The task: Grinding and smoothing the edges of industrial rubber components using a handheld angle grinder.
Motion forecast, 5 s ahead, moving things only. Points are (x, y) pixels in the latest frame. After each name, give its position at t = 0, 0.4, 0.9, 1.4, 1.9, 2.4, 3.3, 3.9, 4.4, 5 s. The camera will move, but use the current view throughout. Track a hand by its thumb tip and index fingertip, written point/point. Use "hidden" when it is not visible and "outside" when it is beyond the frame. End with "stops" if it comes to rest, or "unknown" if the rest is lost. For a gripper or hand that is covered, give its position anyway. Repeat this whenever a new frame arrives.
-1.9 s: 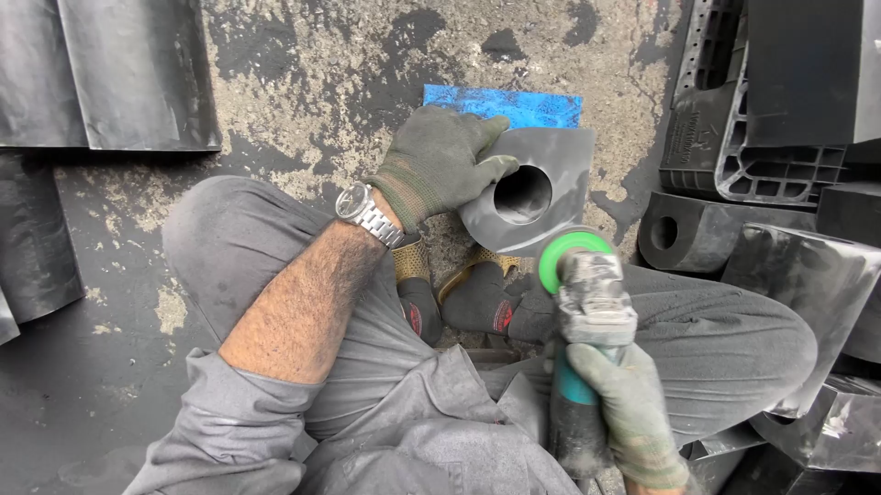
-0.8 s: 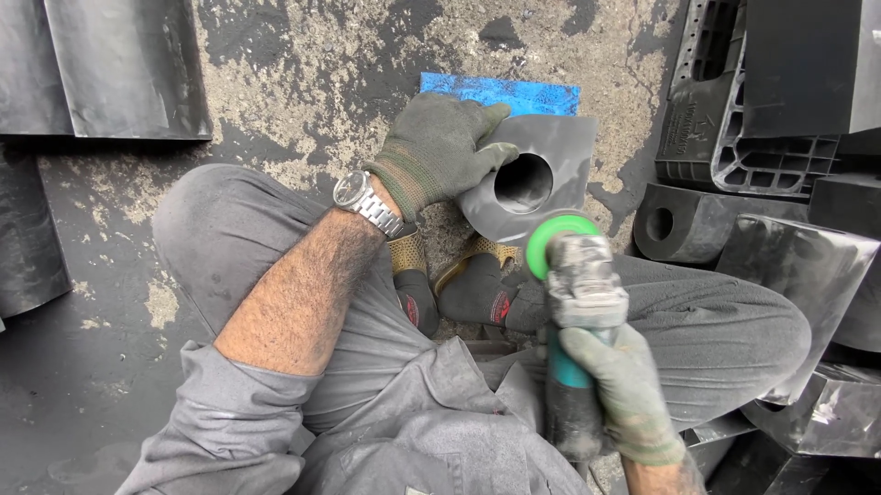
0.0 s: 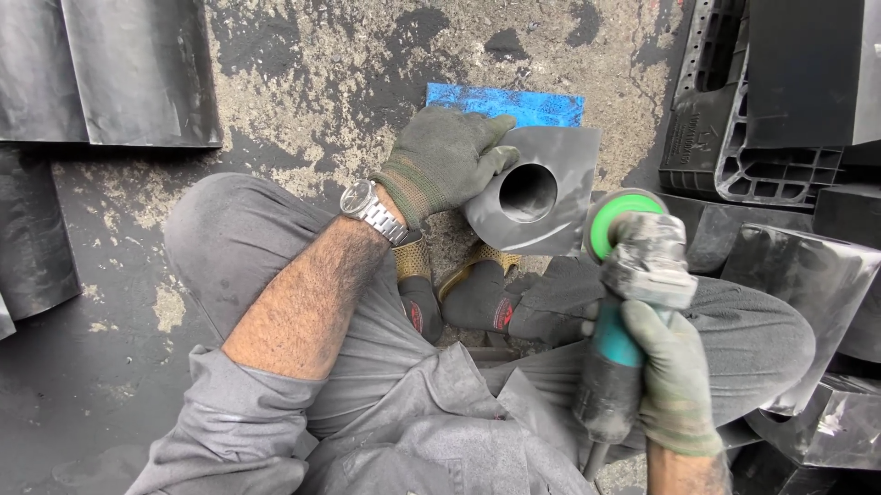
teal angle grinder with green disc: (630, 309) (610, 343) (591, 344) (607, 344) (616, 344) (606, 343) (569, 343) (608, 329) (601, 334) (630, 372)
left hand: (516, 154)/(508, 123) (517, 156)/(509, 122) (515, 154)/(506, 125) (520, 153)/(508, 124) (515, 153)/(510, 126) (517, 150)/(509, 126) (519, 151)/(509, 121) (519, 155)/(505, 132) (516, 153)/(503, 130) (556, 226)/(584, 161)
right hand: (629, 308)/(609, 294) (604, 351)/(587, 338) (580, 356)/(568, 344) (598, 351)/(585, 339) (609, 352)/(593, 340) (600, 351)/(586, 335) (557, 355)/(547, 342) (602, 333)/(585, 319) (594, 337)/(578, 320) (632, 379)/(610, 358)

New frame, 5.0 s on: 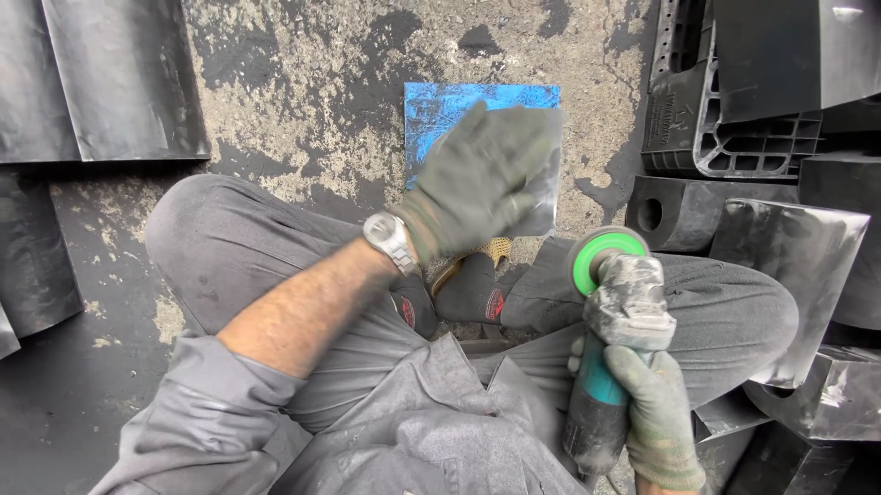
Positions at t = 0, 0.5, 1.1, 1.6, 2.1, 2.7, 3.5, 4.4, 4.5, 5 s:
teal angle grinder with green disc: (614, 346) (643, 351) (583, 333) (563, 324) (562, 322) (537, 303) (562, 316) (555, 307) (579, 323) (543, 338)
left hand: (527, 207)/(547, 140) (512, 197)/(505, 174) (491, 143)/(527, 93) (488, 145)/(532, 95) (491, 146)/(529, 98) stops
right hand: (615, 351)/(595, 336) (646, 357)/(623, 333) (571, 342)/(561, 328) (552, 335)/(548, 319) (553, 335)/(550, 315) (526, 313)/(526, 293) (551, 324)/(546, 308) (544, 313)/(536, 301) (573, 326)/(562, 317) (535, 356)/(528, 340)

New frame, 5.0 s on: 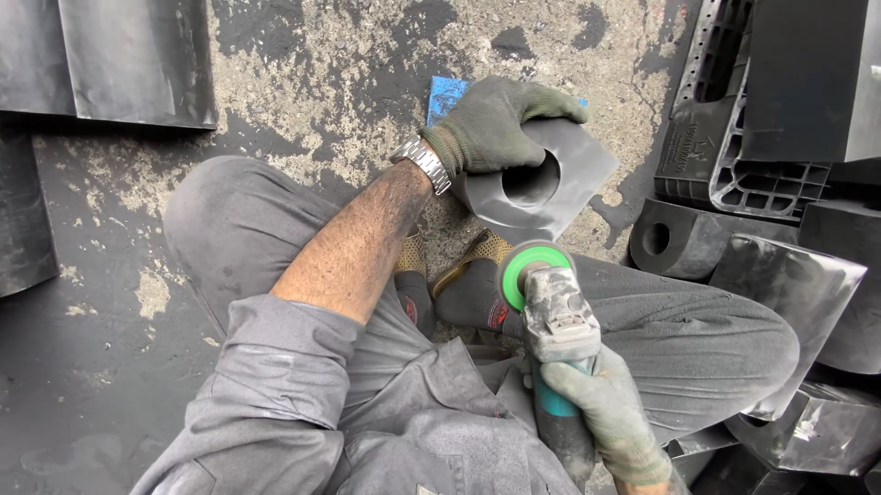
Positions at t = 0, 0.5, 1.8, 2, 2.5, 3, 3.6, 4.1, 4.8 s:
teal angle grinder with green disc: (557, 352) (542, 351) (555, 335) (542, 345) (542, 357) (552, 354) (543, 366) (550, 341) (570, 333)
right hand: (550, 370)/(540, 352) (532, 370)/(525, 338) (541, 347)/(533, 330) (530, 359)/(523, 330) (533, 374)/(528, 347) (545, 372)/(536, 351) (532, 391)/(528, 356) (539, 357)/(531, 338) (559, 343)/(553, 323)

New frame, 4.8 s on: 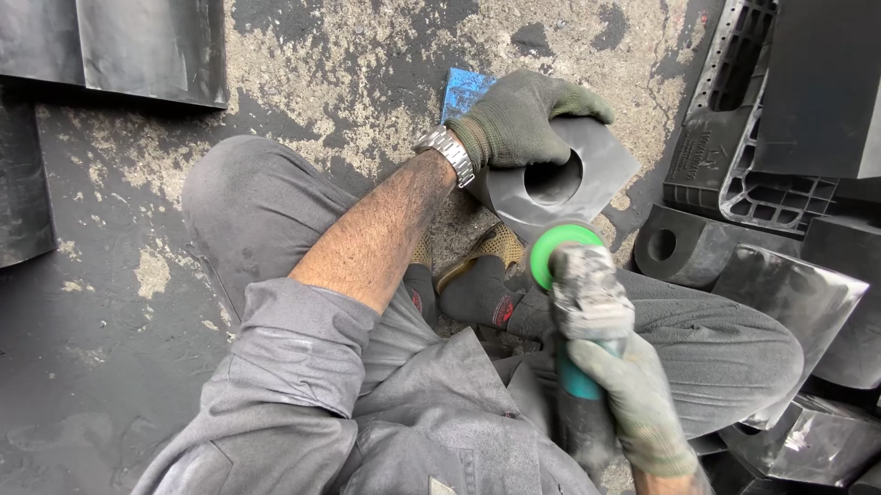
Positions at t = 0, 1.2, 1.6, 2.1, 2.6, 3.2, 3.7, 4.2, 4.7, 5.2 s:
teal angle grinder with green disc: (586, 338) (588, 337) (585, 336) (593, 336) (605, 337) (566, 322) (576, 323) (585, 326) (651, 357) (659, 359)
left hand: (562, 158)/(604, 115) (555, 156)/(602, 112) (559, 155)/(602, 113) (562, 157)/(604, 112) (561, 154)/(604, 109) (565, 154)/(606, 110) (558, 153)/(605, 108) (568, 138)/(600, 110) (586, 113)/(585, 108) (560, 309)/(599, 249)
right hand: (576, 348)/(569, 328) (581, 346)/(572, 327) (578, 346)/(569, 329) (587, 345)/(582, 324) (600, 345)/(591, 325) (556, 335)/(551, 314) (569, 333)/(563, 312) (580, 334)/(570, 318) (654, 360)/(633, 326) (667, 357)/(641, 332)

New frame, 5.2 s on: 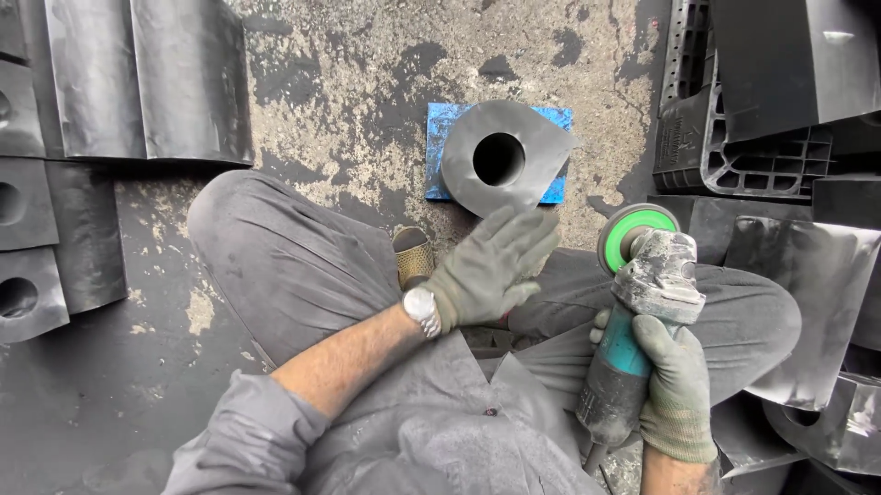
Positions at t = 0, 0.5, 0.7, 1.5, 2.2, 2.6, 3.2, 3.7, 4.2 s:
teal angle grinder with green disc: (639, 323) (638, 334) (641, 338) (624, 331) (592, 282) (580, 276) (571, 274) (581, 275) (585, 267)
left hand: (536, 291)/(559, 229) (575, 84)/(550, 22) (524, 75)/(504, 26) (550, 245)/(556, 178) (578, 346)/(541, 362) (570, 344)/(544, 359) (569, 346)/(546, 361) (574, 343)/(552, 361) (573, 334)/(550, 352)
right hand: (642, 318)/(621, 303) (643, 329)/(620, 316) (643, 334)/(621, 318) (624, 326)/(603, 316) (587, 273)/(576, 269) (571, 272)/(563, 270) (562, 276)/(558, 266) (568, 274)/(561, 270) (576, 262)/(568, 257)

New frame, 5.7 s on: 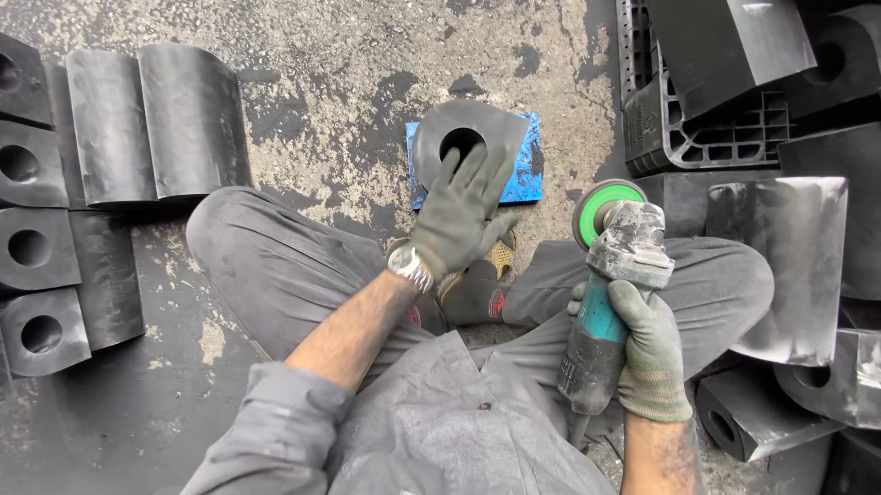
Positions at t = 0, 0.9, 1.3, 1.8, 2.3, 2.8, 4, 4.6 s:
teal angle grinder with green disc: (614, 294) (600, 300) (601, 303) (628, 306) (648, 290) (686, 295) (629, 285) (518, 226)
black D-shaped rubber block with hole: (468, 151) (468, 151) (468, 151) (468, 151) (468, 151) (468, 151) (476, 165) (466, 188)
left hand: (517, 219)/(508, 153) (519, 243)/(498, 171) (417, 125)/(380, 85) (534, 283)/(546, 223) (608, 415)/(586, 377) (630, 436)/(621, 411) (455, 140)/(436, 142) (407, 179)/(407, 189)
right hand: (620, 283)/(598, 272) (605, 290)/(583, 284) (607, 289)/(585, 283) (643, 294)/(618, 278) (683, 286)/(637, 269) (733, 339)/(639, 283) (624, 289)/(608, 278) (505, 226)/(503, 220)

